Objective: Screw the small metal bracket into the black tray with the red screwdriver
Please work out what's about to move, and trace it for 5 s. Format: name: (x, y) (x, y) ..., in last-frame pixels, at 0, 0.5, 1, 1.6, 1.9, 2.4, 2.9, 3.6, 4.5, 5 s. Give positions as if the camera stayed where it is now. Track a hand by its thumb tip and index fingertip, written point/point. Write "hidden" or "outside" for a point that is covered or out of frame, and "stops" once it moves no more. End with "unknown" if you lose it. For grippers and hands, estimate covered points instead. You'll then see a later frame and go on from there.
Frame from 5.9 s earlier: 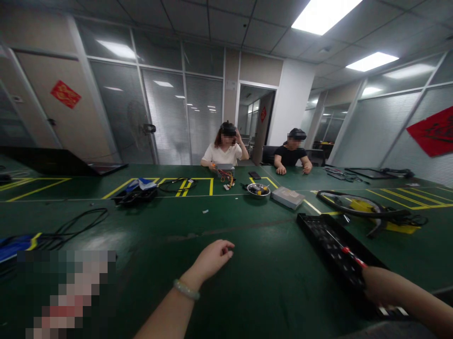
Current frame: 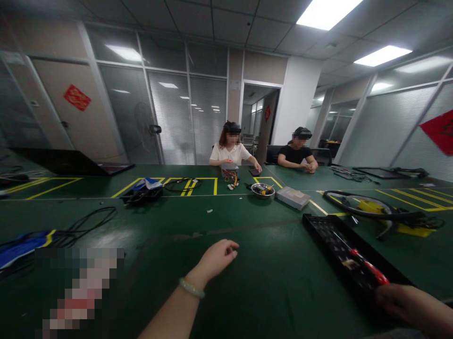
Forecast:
black plastic tray: hidden (351, 260) (352, 259) (353, 258) (353, 259) (352, 257) (354, 260) (331, 264) (251, 255) (248, 257)
red-handled screwdriver: (367, 265) (367, 265) (367, 265) (367, 265) (367, 265) (367, 265) (367, 265) (335, 267) (253, 256) (254, 246)
small metal bracket board: (350, 265) (350, 265) (350, 265) (350, 265) (350, 265) (350, 265) (350, 265) (319, 265) (237, 260) (234, 255)
left hand: (236, 253)/(238, 248) (237, 253)/(237, 248) (236, 253)/(236, 247) (236, 253)/(236, 248) (236, 253)/(237, 248) (236, 253)/(237, 248) (236, 253)/(237, 248) (237, 252)/(238, 248) (228, 242)/(221, 227) (226, 239)/(226, 230)

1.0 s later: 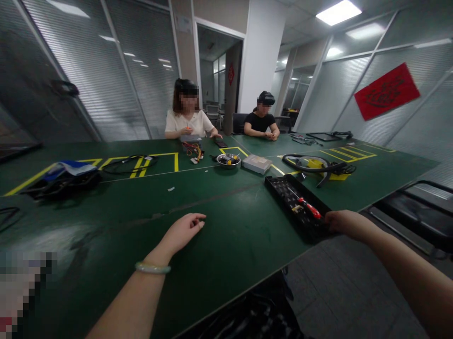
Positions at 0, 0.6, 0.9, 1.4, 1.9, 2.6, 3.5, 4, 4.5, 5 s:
black plastic tray: (299, 205) (300, 204) (300, 205) (299, 204) (300, 206) (283, 213) (215, 221) (214, 223) (214, 220) (214, 219)
red-handled screwdriver: (306, 205) (306, 205) (306, 205) (306, 205) (306, 205) (287, 214) (214, 222) (214, 213) stops
small metal bracket board: (297, 209) (297, 209) (297, 209) (297, 209) (297, 209) (276, 215) (204, 228) (202, 225) stops
left hand: (203, 223)/(204, 217) (203, 223)/(204, 218) (203, 223)/(204, 218) (203, 223)/(204, 218) (203, 223)/(205, 218) (203, 222)/(205, 218) (193, 215)/(185, 202) (190, 212)/(190, 204) stops

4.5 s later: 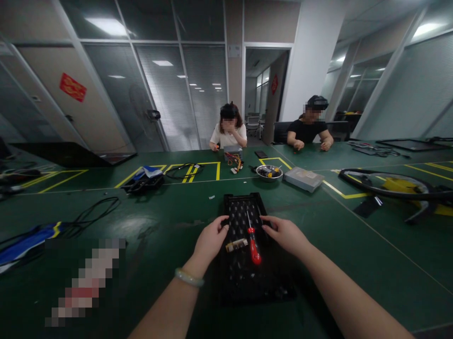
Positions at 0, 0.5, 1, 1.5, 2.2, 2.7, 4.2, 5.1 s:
small metal bracket board: (236, 245) (236, 245) (237, 243) (239, 232) (245, 237) (247, 224) (247, 236) (252, 228)
left hand: (227, 226)/(228, 218) (228, 224)/(228, 215) (240, 246)/(239, 244) (236, 235)/(237, 234) (243, 235)/(246, 234) (235, 227)/(237, 221) (247, 243)/(247, 235) (237, 268)/(235, 272)
right hand: (265, 226)/(261, 219) (268, 228)/(260, 221) (262, 245)/(247, 245) (268, 236)/(255, 237) (257, 243)/(249, 233) (260, 231)/(256, 222) (257, 236)/(255, 236) (262, 227)/(261, 228)

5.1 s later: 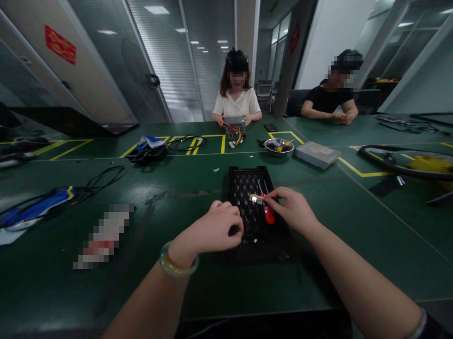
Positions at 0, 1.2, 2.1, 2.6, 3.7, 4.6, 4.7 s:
left hand: (240, 235)/(239, 238) (254, 256)/(251, 257) (259, 260)/(260, 262) (255, 235)/(256, 237) (270, 259)/(272, 257) stops

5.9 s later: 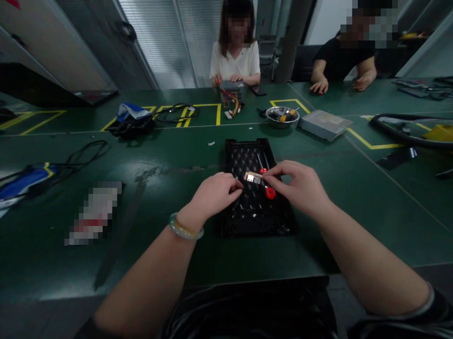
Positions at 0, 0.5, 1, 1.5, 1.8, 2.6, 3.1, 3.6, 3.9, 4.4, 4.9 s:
small metal bracket board: (253, 178) (233, 224) (236, 226) (236, 226) (236, 227) (256, 225) stops
left hand: (240, 190)/(239, 190) (240, 188)/(241, 186) (240, 188)/(241, 187) (240, 189)/(242, 187) (240, 189)/(242, 187) (234, 181)/(236, 182) (232, 180)/(236, 178) (232, 176)/(236, 175) (233, 176)/(236, 176) (234, 176)/(236, 175) (239, 180)/(238, 180)
right hand: (267, 178)/(266, 179) (257, 225)/(255, 226) (256, 226)/(255, 227) (256, 225)/(255, 229) (256, 226)/(255, 229) (275, 177)/(271, 175) (279, 173)/(271, 164) (278, 170)/(271, 165) (280, 163)/(277, 155) (283, 162)/(288, 149) (326, 139)/(325, 134)

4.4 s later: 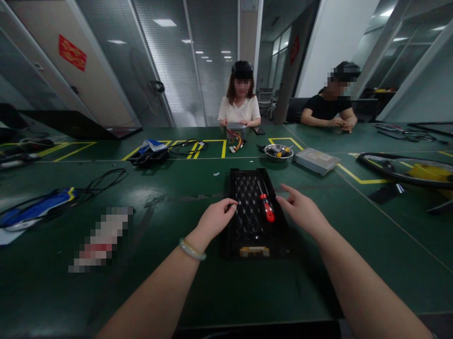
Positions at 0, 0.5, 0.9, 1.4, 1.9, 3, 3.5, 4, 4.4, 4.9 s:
red-handled screwdriver: (267, 205) (267, 205) (267, 205) (267, 205) (267, 205) (267, 205) (267, 205) (269, 206) (292, 192) (271, 213)
tiny silver screw: (239, 203) (240, 208) (252, 210) (251, 222) hidden hidden hidden hidden hidden hidden
left hand: (236, 206)/(237, 205) (239, 210)/(239, 210) (245, 217)/(249, 211) (246, 220)/(247, 220) (247, 243)/(246, 242) (247, 246)/(244, 245) (248, 247)/(245, 246) (251, 241)/(243, 245) (250, 236)/(245, 246) (248, 229)/(246, 245)
right hand: (278, 195)/(283, 183) (313, 178)/(313, 172) (262, 214)/(258, 206) (259, 224)/(257, 223) (255, 233)/(253, 232) (253, 237)/(252, 237) (267, 216)/(264, 209) (272, 217)/(265, 203) (301, 191)/(298, 185) (296, 202)/(282, 200)

